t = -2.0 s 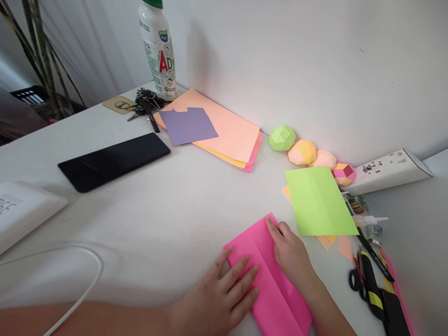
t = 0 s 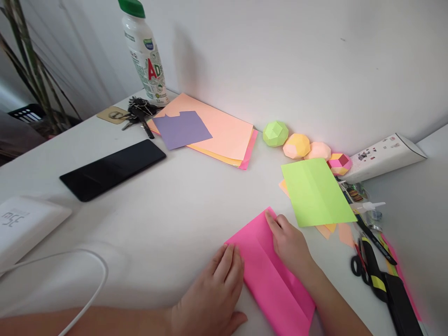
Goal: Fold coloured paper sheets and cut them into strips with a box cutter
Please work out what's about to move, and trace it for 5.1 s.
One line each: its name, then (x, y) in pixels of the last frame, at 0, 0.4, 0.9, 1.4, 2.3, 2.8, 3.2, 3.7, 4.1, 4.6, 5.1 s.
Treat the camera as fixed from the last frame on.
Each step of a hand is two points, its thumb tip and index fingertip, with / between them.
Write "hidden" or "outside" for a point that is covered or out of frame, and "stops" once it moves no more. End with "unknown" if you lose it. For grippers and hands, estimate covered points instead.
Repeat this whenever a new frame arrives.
creased pink paper sheet: (271, 273) (271, 273) (274, 277) (272, 277) (282, 274) (283, 271) (278, 272) (254, 302) (250, 299) (251, 301) (251, 303)
left hand: (252, 314)/(245, 265) (249, 313)/(238, 261) (218, 258)/(217, 272) (237, 242)/(237, 246) (232, 240)/(241, 242) (233, 239)/(240, 242) (226, 253)/(233, 247) outside/(214, 322) outside/(233, 309) outside/(250, 298) (278, 313)/(283, 295)
right hand: (282, 232)/(263, 209) (282, 231)/(263, 210) (279, 232)/(263, 213) (276, 230)/(264, 212) (231, 273)/(228, 252) (242, 269)/(235, 260) (300, 312)/(303, 288) (308, 323)/(306, 298) (307, 330)/(298, 304) (303, 334)/(295, 299) (305, 333)/(296, 300)

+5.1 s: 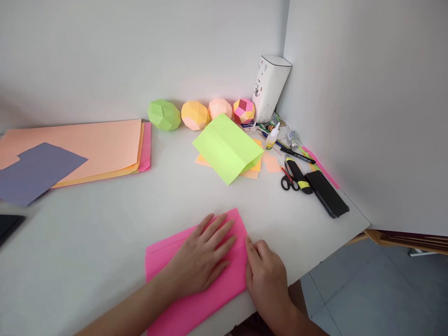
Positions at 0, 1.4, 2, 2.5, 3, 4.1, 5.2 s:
creased pink paper sheet: (199, 269) (200, 274) (199, 278) stops
left hand: (228, 258)/(233, 241) (225, 258)/(240, 231) (228, 258)/(241, 231) (231, 288)/(240, 230) (230, 293)/(240, 230) unknown
right hand: (255, 254)/(245, 237) (253, 266)/(271, 238) (259, 267)/(270, 240) (259, 268)/(273, 240) (262, 273)/(272, 241) (255, 266)/(260, 266) (266, 270)/(266, 252)

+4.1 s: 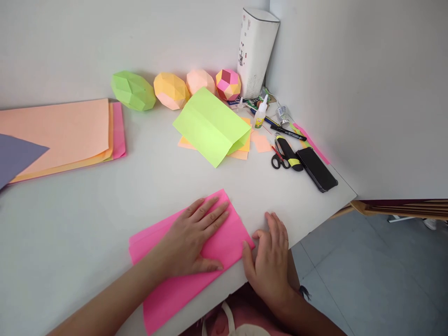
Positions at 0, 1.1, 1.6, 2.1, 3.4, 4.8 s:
right hand: (248, 242)/(252, 241) (258, 244)/(258, 229) (246, 240)/(238, 218) (241, 242)/(234, 218) (241, 241)/(236, 218) (236, 265)/(232, 235)

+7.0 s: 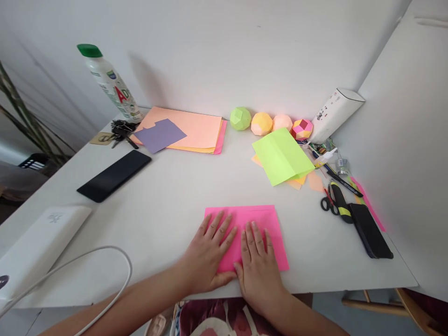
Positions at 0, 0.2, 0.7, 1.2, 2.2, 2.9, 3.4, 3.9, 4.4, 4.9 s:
creased pink paper sheet: (244, 239) (242, 241) (251, 219) (251, 218) (249, 218) (248, 217) (249, 220) (247, 220) (247, 217) (249, 209)
left hand: (237, 275)/(239, 229) (237, 278)/(241, 229) (243, 246)/(245, 211) (232, 247)/(239, 217) (215, 248)/(229, 211) (213, 247)/(229, 211) (213, 246)/(229, 210) (222, 221)/(223, 198) (223, 238)/(227, 198) (223, 226)/(228, 201)
right hand: (238, 259)/(239, 230) (265, 258)/(264, 231) (264, 234)/(258, 216) (231, 240)/(235, 215) (230, 246)/(222, 249) (258, 246)/(248, 247) (309, 247)/(294, 245) (267, 225)/(255, 224) (257, 233)/(258, 195) (263, 230)/(260, 209)

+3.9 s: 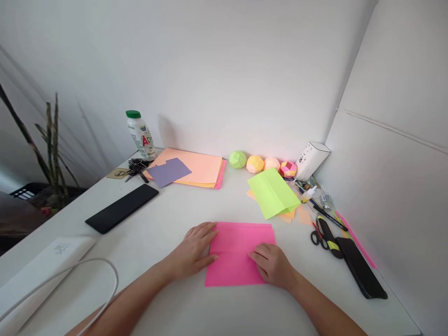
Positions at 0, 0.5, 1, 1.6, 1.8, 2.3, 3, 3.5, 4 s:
creased pink paper sheet: (242, 253) (241, 251) (243, 242) (246, 251) (246, 252) (245, 256) (247, 260) (248, 243) (230, 263)
left hand: (217, 255)/(219, 231) (216, 276)/(223, 231) (217, 263)/(223, 234) (216, 270)/(226, 241) (214, 268)/(227, 245) (215, 259)/(225, 233) (220, 259)/(226, 241) (218, 252)/(230, 242) (228, 312)/(240, 279)
right hand: (260, 258)/(249, 257) (251, 269)/(251, 228) (256, 265)/(253, 242) (256, 265)/(245, 260) (255, 263)/(249, 250) (253, 270)/(255, 235) (268, 279)/(257, 261) (275, 248)/(265, 245) (267, 244)/(259, 249)

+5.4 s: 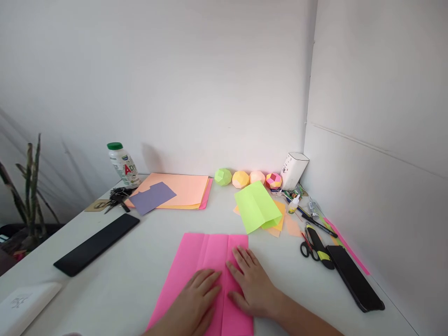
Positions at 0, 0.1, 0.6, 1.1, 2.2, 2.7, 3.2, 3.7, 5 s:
creased pink paper sheet: (209, 285) (206, 283) (191, 270) (191, 266) (191, 265) (191, 266) (191, 267) (192, 267) (190, 274)
black and yellow box cutter: (319, 247) (319, 247) (319, 247) (321, 228) (289, 245) (288, 244) (289, 258) (290, 261) hidden
left hand: (211, 302)/(226, 287) (216, 286)/(223, 275) (217, 280)/(221, 249) (216, 281)/(221, 251) (216, 281)/(221, 252) (216, 281)/(221, 252) (216, 280)/(222, 252) (216, 281)/(221, 252) (218, 269)/(224, 249)
right hand: (230, 293)/(226, 263) (227, 295)/(222, 262) (289, 234)/(285, 233) (312, 231)/(312, 232) (273, 247)/(265, 236) (272, 243)/(270, 245) (268, 247)/(264, 247) (271, 240)/(273, 253) unknown

